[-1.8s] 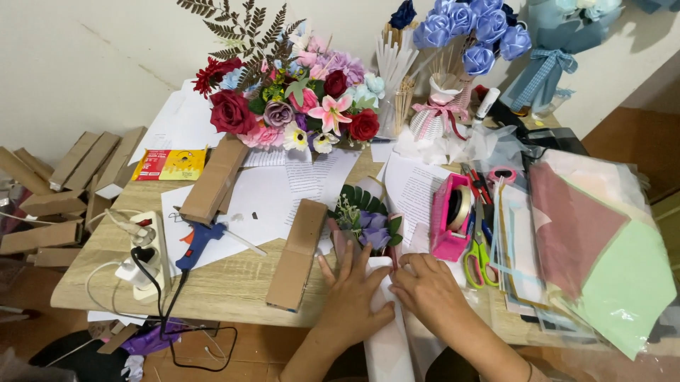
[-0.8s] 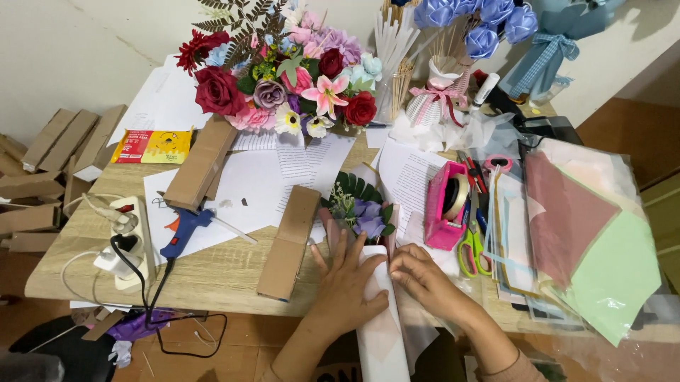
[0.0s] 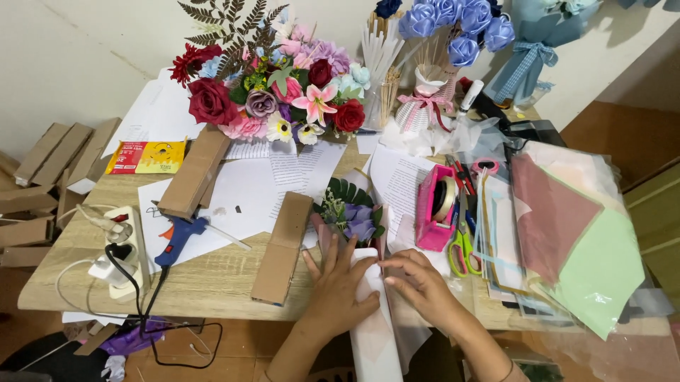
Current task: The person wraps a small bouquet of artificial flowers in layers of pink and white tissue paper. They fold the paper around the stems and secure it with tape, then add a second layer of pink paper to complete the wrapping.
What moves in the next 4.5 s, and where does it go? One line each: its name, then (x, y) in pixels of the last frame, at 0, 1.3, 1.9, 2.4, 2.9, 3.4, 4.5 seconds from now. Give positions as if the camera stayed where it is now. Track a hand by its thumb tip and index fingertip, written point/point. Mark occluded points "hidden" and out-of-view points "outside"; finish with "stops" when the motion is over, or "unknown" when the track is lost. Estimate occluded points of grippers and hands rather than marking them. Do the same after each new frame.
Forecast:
small purple flower bouquet in dusty pink and white wrap: (365, 272) (366, 271) (361, 269) (359, 265) (361, 262) (358, 262) (341, 271)
translucent pale pink wrapping sheet: (402, 316) (402, 316) (402, 316) (402, 316) (402, 316) (402, 316) (373, 270)
left hand: (378, 296)/(377, 260) (402, 288)/(389, 294) (380, 282)/(375, 292) (376, 283)/(370, 293) (380, 282)/(374, 293) (386, 281)/(379, 283) (351, 282)/(338, 271)
right hand: (388, 281)/(378, 265) (393, 272)/(389, 272) (393, 259)/(392, 262) (456, 269)/(449, 268) (439, 289)/(451, 263) (438, 277)/(453, 245) (392, 279)/(402, 245)

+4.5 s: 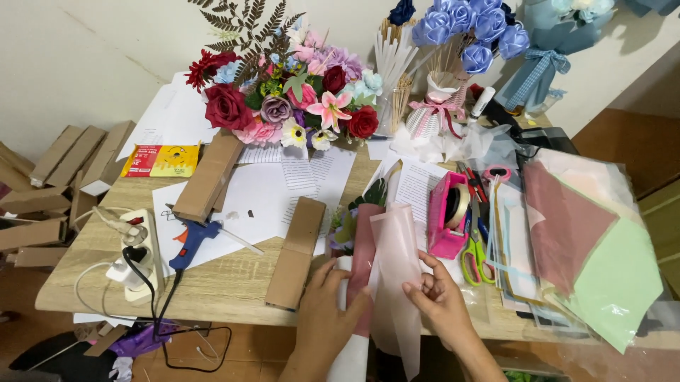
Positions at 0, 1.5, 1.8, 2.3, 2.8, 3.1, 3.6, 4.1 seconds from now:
translucent pale pink wrapping sheet: (397, 280) (466, 285) (489, 273) (458, 319) (464, 333) (462, 332) (411, 316) (421, 314)
left hand: (366, 290)/(352, 278) (438, 273)/(438, 266) (492, 340)/(457, 266) (444, 285)/(462, 283) (453, 295)/(460, 302) (456, 300)/(461, 315) (400, 290)/(409, 288) (408, 285)/(417, 285)
right hand: (406, 286)/(416, 253) (471, 291)/(480, 249) (459, 325)/(477, 301) (495, 306)/(493, 283) (474, 315)/(476, 309) (474, 335)/(472, 328) (511, 320)/(506, 318) (458, 299)/(471, 271)

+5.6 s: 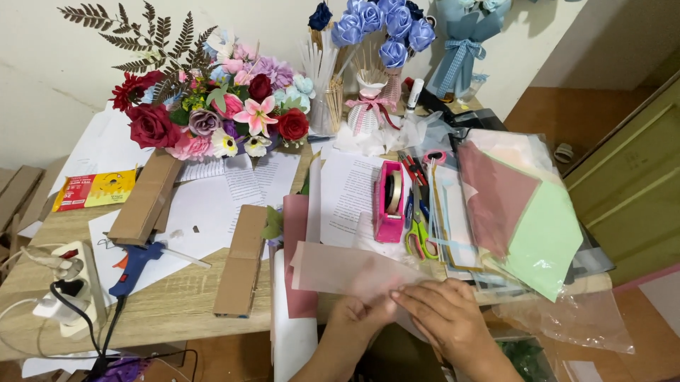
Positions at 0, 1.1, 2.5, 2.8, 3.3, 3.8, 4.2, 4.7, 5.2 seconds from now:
translucent pale pink wrapping sheet: (370, 280) (393, 281) (381, 282) (382, 274) (382, 276) (355, 284) (328, 297) (342, 298) (379, 301)
left hand: (395, 301)/(397, 317) (386, 318)/(392, 285) (372, 285)/(382, 274) (369, 289)/(383, 283) (367, 291)/(383, 288) (294, 278)/(307, 266) (259, 296)/(272, 284) (268, 300)/(283, 282) (346, 306)/(366, 314)
right hand: (407, 307)/(394, 295) (406, 301)/(402, 295) (395, 322)/(390, 303) (378, 330)/(365, 320) (377, 351)/(362, 330) (437, 303)/(432, 293) (405, 267)/(416, 261) (397, 264)/(413, 235) (444, 276)/(394, 271)

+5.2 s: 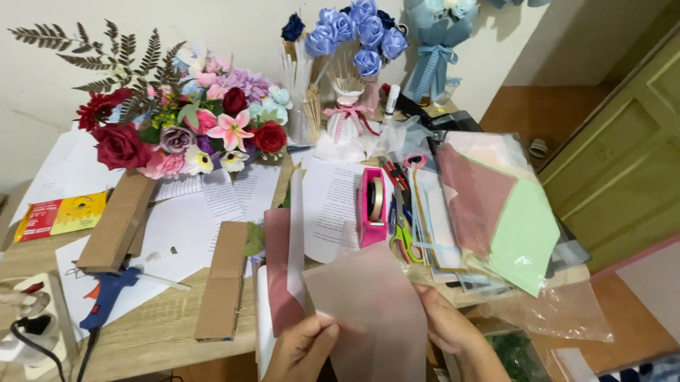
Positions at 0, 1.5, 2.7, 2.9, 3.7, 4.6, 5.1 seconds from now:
small purple flower bouquet in dusty pink and white wrap: (277, 281) (277, 281) (288, 283) (284, 287) (293, 283) (288, 285) (286, 284)
translucent pale pink wrapping sheet: (370, 316) (457, 236) hidden hidden hidden hidden hidden
white wrapping sheet with gold edge: (295, 236) (295, 236) (303, 240) (301, 239) (309, 230) (304, 230) (300, 235)
plastic pack of green and pink wrapping papers: (496, 210) (511, 180) (498, 213) stops
left hand: (336, 325)/(357, 332) (435, 208)/(432, 202) (289, 261)/(284, 246) (299, 310)/(257, 277) (300, 291)/(289, 253) (301, 289)/(283, 259) (289, 284)/(288, 283)
right hand: (433, 287)/(383, 283) (543, 204)/(543, 165) (456, 258)/(454, 243) (365, 287)/(358, 274) (289, 276)/(288, 266) (285, 265)/(289, 272) (292, 261)/(284, 259)

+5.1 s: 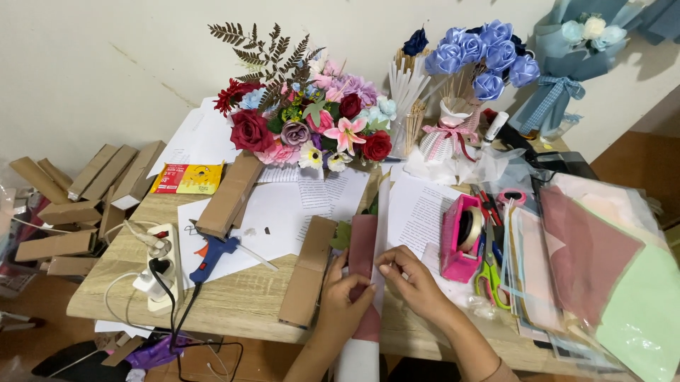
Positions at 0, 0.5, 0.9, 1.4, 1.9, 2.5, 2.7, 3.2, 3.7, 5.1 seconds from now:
small purple flower bouquet in dusty pink and white wrap: (360, 286) (359, 286) (359, 287) (357, 288) (347, 291) (348, 288) (352, 287) (348, 288) (373, 290) (365, 280)
white wrapping sheet with gold edge: (380, 242) (381, 238) (379, 238) (374, 245) (361, 241) (359, 240) (363, 238) (354, 236) (382, 238) (424, 243)
left hand: (373, 289)/(372, 288) (374, 289)/(374, 289) (374, 288)/(374, 288) (370, 286)/(372, 292) (363, 287)/(362, 292) (367, 289)/(369, 291) (369, 287)/(369, 294) (356, 287)/(359, 296) (378, 297)/(382, 293) (369, 293)/(343, 258)
right hand: (383, 267)/(374, 264) (373, 272)/(364, 267) (373, 271)/(370, 276) (381, 261)/(380, 266) (466, 250)/(462, 250) (484, 304)/(487, 296) (484, 304)/(487, 293) (470, 298)/(478, 270) (393, 304)/(400, 268) (462, 289)/(469, 265)

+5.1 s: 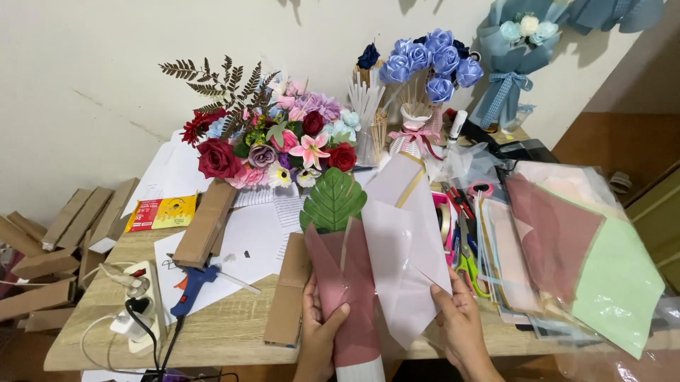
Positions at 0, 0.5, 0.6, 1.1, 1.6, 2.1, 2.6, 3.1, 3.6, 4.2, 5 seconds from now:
small purple flower bouquet in dusty pink and white wrap: (345, 292) (342, 289) (335, 289) (333, 281) (336, 282) (324, 273) (350, 277) (357, 256) (377, 266) stops
white wrapping sheet with gold edge: (405, 246) (417, 231) (442, 228) (465, 227) (475, 227) (562, 231) (525, 242) (481, 250) (476, 254) (499, 335) (468, 350)
left hand: (345, 304)/(319, 273) (338, 302)/(311, 272) (331, 301)/(310, 274) (329, 293)/(308, 273) (331, 282)/(315, 269) (330, 275)/(296, 252) (362, 273)/(343, 232) (376, 251)/(357, 215) (418, 300)/(406, 269) (434, 290)/(449, 294) (463, 325)/(456, 326)
right hand: (435, 287)/(441, 263) (453, 278)/(457, 257) (457, 276)/(459, 258) (468, 281)/(476, 262) (472, 289)/(479, 263) (539, 292)/(539, 278) (535, 301)/(530, 273) (504, 295)/(503, 272) (503, 303)/(505, 278) (484, 329)/(462, 307) (510, 338)/(509, 330)

